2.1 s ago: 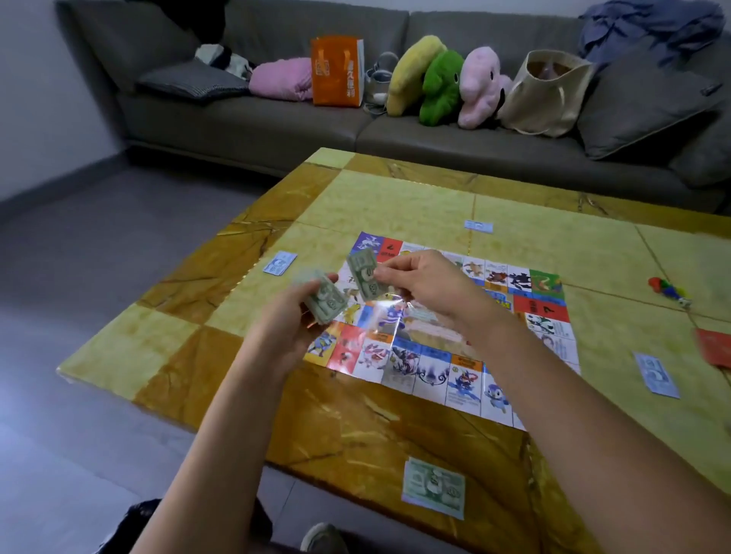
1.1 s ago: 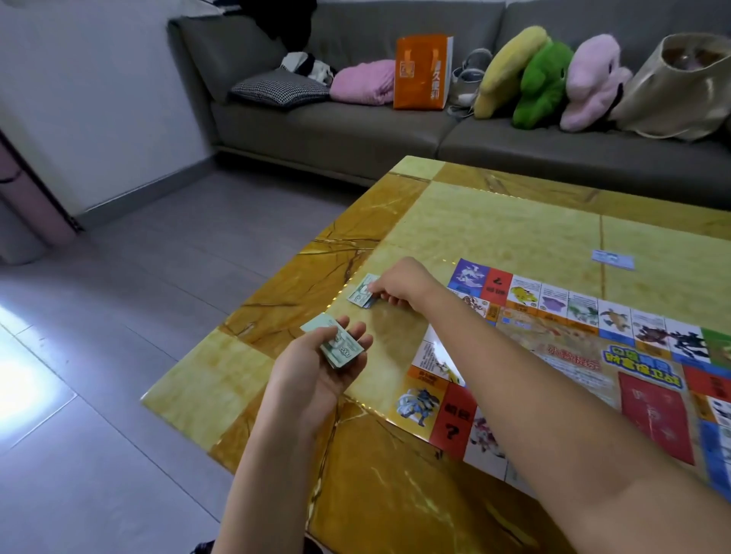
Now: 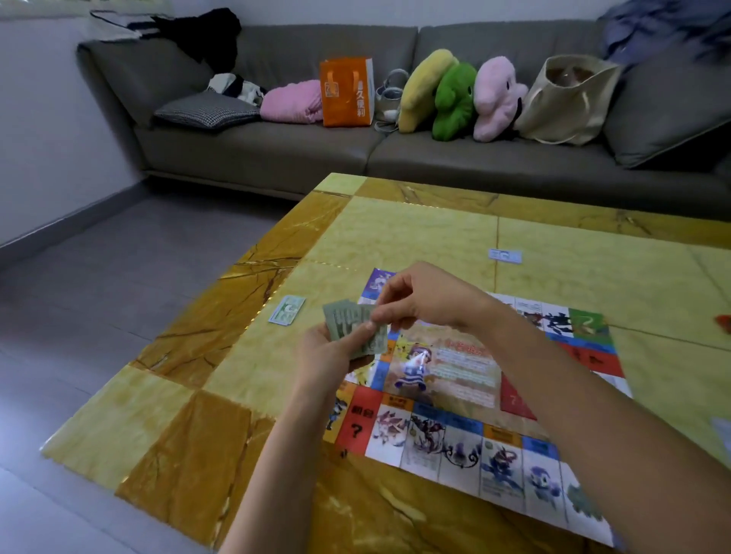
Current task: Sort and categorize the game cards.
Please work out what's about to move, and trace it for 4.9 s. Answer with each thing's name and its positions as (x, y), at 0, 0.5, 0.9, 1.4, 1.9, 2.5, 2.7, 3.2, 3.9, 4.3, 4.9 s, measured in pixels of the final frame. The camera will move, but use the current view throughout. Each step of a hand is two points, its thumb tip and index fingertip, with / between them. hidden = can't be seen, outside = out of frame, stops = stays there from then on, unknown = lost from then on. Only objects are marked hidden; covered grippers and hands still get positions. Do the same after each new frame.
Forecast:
stack of green play money: (348, 328) (409, 326) (411, 336) (410, 337) (411, 335) (496, 382) (545, 412) (679, 508) (641, 460) (657, 468) outside
green play banknote: (370, 326) (517, 256) (506, 247) (502, 254) (510, 256) stops
green play banknote: hidden hidden hidden hidden hidden hidden (587, 433) outside outside outside outside
left hand: (370, 323)/(369, 322) (414, 324)/(434, 316) (415, 335)/(434, 327) (416, 334)/(435, 328) (416, 334)/(435, 328) (520, 391)/(519, 385) (596, 451)/(579, 445) outside (649, 451)/(699, 478) (680, 498)/(714, 485) outside
right hand: (371, 317)/(376, 319) (524, 261)/(520, 253) (510, 246)/(520, 254) (508, 259)/(518, 261) (518, 247)/(523, 251) (529, 347)/(523, 344) (584, 375)/(572, 380) outside outside outside outside

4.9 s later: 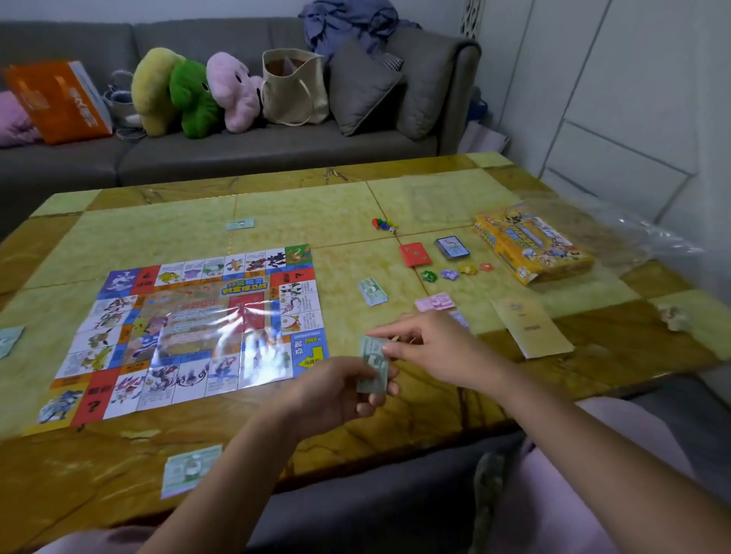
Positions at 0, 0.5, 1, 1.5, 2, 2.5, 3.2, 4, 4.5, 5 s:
stack of green play money: (372, 366) (395, 379) (457, 382) (495, 386) (488, 385) stops
deck of character cards: (452, 247) (452, 247) (452, 247) (452, 247) (452, 247) (452, 247) (452, 247) (452, 247) (449, 220) (444, 256)
left hand: (378, 372)/(398, 378) (394, 368)/(416, 375) (433, 376)/(440, 387) (479, 379)/(474, 390) (467, 375)/(457, 380) (466, 372)/(448, 378) (391, 312)/(375, 289) (381, 300)/(363, 274) (374, 299)/(356, 277) (373, 300)/(363, 281)
right hand: (380, 347)/(364, 329) (409, 393)/(412, 392) (480, 389)/(482, 381) (510, 376)/(510, 377) (509, 339)/(527, 346) (507, 339)/(525, 347) (472, 258)/(479, 247) (440, 249)/(456, 239) (439, 233)/(460, 220) (421, 257)/(428, 257)

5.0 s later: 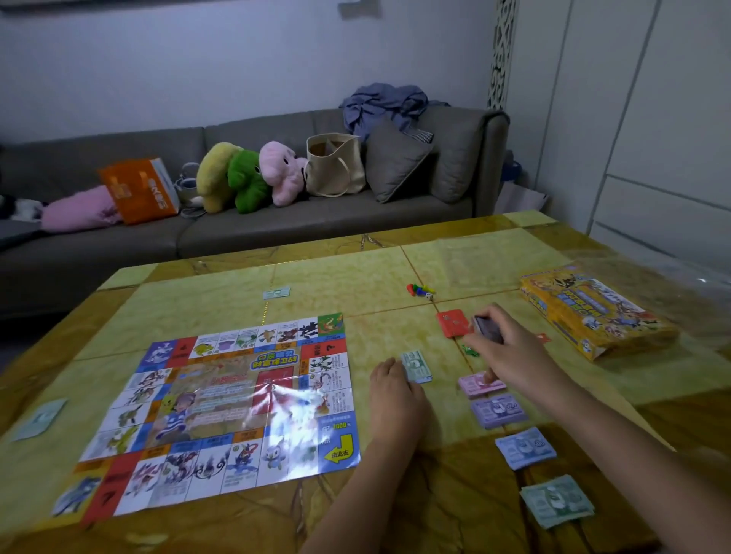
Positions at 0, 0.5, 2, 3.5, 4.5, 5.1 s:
deck of character cards: (488, 330) (452, 400) (326, 474) (190, 456) (258, 400) (256, 399)
blue card with serpent creature: hidden hidden (364, 477) (365, 396) (370, 372) (368, 373)
left hand: (408, 377)/(397, 355) (465, 454)/(478, 442) (324, 461)/(343, 467) (182, 446)/(212, 447) (255, 389)/(274, 390) (253, 389)/(270, 388)
right hand: (461, 331)/(469, 331) (413, 365)/(440, 384) (359, 457)/(370, 471) (376, 389)/(368, 398) (372, 368)/(373, 358) (370, 372)/(368, 362)

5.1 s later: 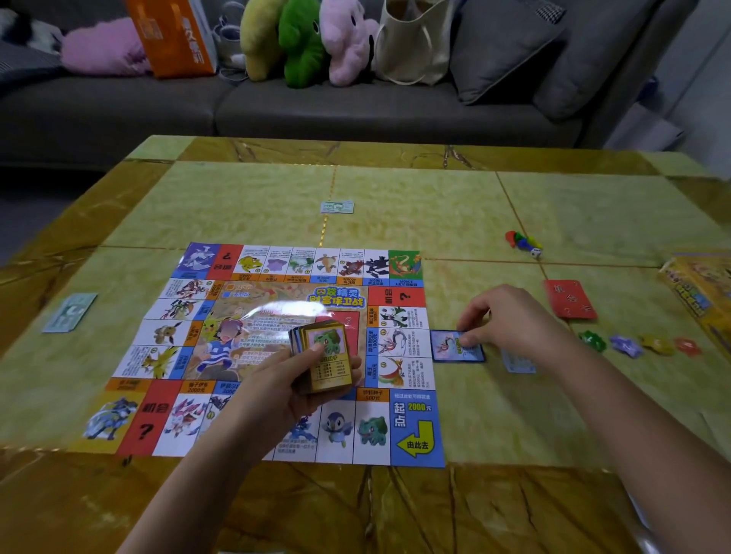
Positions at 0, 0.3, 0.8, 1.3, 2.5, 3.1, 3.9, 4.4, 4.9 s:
deck of character cards: (323, 358) (327, 358) (347, 386) (284, 352) (309, 374) (302, 382) (110, 360) (186, 445) (195, 443)
yellow card with green creature: hidden hidden (386, 406) (449, 379) (385, 487) (391, 488) stops
yellow card with brown creature: hidden hidden hidden hidden hidden (327, 421) (365, 396) (285, 386) (266, 401)
left hand: (322, 346)/(340, 345) (330, 348)/(347, 348) (371, 396)/(384, 398) (289, 350)/(307, 342) (318, 373)/(328, 364) (333, 417)/(340, 388) (79, 382)/(156, 327) (190, 438)/(207, 435) (203, 439)/(221, 433)
right hand: (459, 345)/(458, 332) (443, 322)/(443, 328) (387, 409)/(395, 422) (453, 396)/(443, 401) (371, 486)/(403, 502) (342, 403)/(346, 411) (386, 382)/(384, 381) (312, 366)/(306, 369) (294, 381)/(292, 381)

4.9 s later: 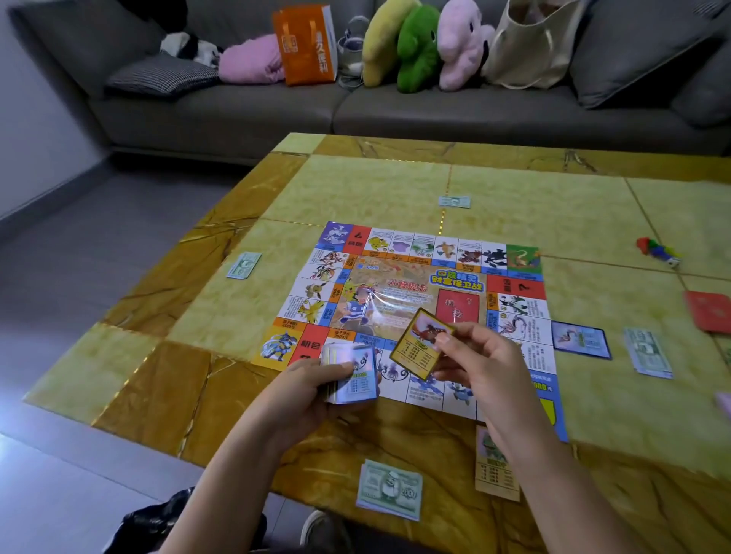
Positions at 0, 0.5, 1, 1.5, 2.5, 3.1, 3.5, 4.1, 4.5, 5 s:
deck of character cards: (349, 372) (373, 324) (412, 297) (399, 294) (401, 294) (423, 303) (428, 314) (395, 297) (398, 345) (326, 329)
yellow card with brown creature: (423, 344) (474, 328) (497, 239) (472, 222) stops
blue card with chandelier creature: hidden hidden hidden hidden hidden (435, 302) (464, 319) (521, 344) (561, 367) (542, 362)
yellow card with blue-red creature: hidden hidden hidden hidden hidden hidden hidden (404, 298) (410, 350) (348, 333)
left hand: (357, 370)/(368, 370) (375, 318)/(382, 322) (415, 290)/(422, 295) (401, 284)/(408, 292) (404, 285)/(409, 292) (429, 297)/(430, 296) (447, 308)/(454, 317) (391, 302)/(401, 298) (403, 351)/(406, 343) (346, 336)/(343, 322)
right hand: (437, 336)/(435, 336) (490, 310)/(471, 320) (505, 231)/(502, 234) (476, 214)/(470, 208) (469, 225)/(463, 215) (452, 263)/(447, 277) (467, 315)/(472, 323) (527, 351)/(523, 352) (563, 385)/(570, 345) (545, 384)/(548, 337)

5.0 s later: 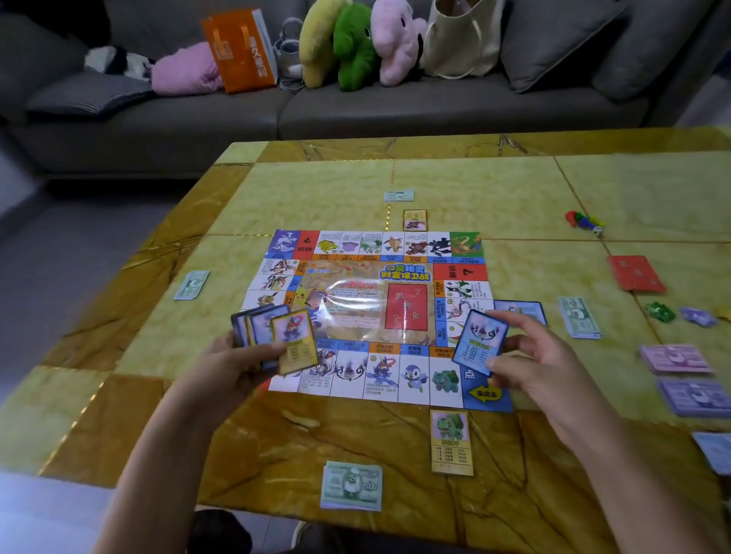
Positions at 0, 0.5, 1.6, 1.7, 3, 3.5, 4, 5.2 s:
deck of character cards: (272, 339) (226, 353) (249, 359) (249, 359) (284, 354) (242, 353) (230, 359) (168, 345)
blue card with chandelier creature: (480, 342) (371, 380) (339, 428) stops
yellow card with blue-red creature: (295, 340) (247, 350) (271, 357) (271, 357) (465, 373) (432, 380) (414, 390) (388, 325)
left hand: (291, 344)/(290, 330) (239, 356)/(239, 343) (260, 362)/(260, 345) (260, 364)/(259, 348) (282, 351)/(293, 346) (245, 354)/(258, 348) (236, 358)/(247, 353) (184, 327)/(186, 332)
right hand: (486, 361)/(483, 317) (384, 367)/(383, 365) (346, 408)/(342, 387) (346, 408)/(342, 386) (479, 371)/(475, 357) (447, 382)/(443, 355) (427, 390)/(425, 364) (399, 331)/(404, 295)

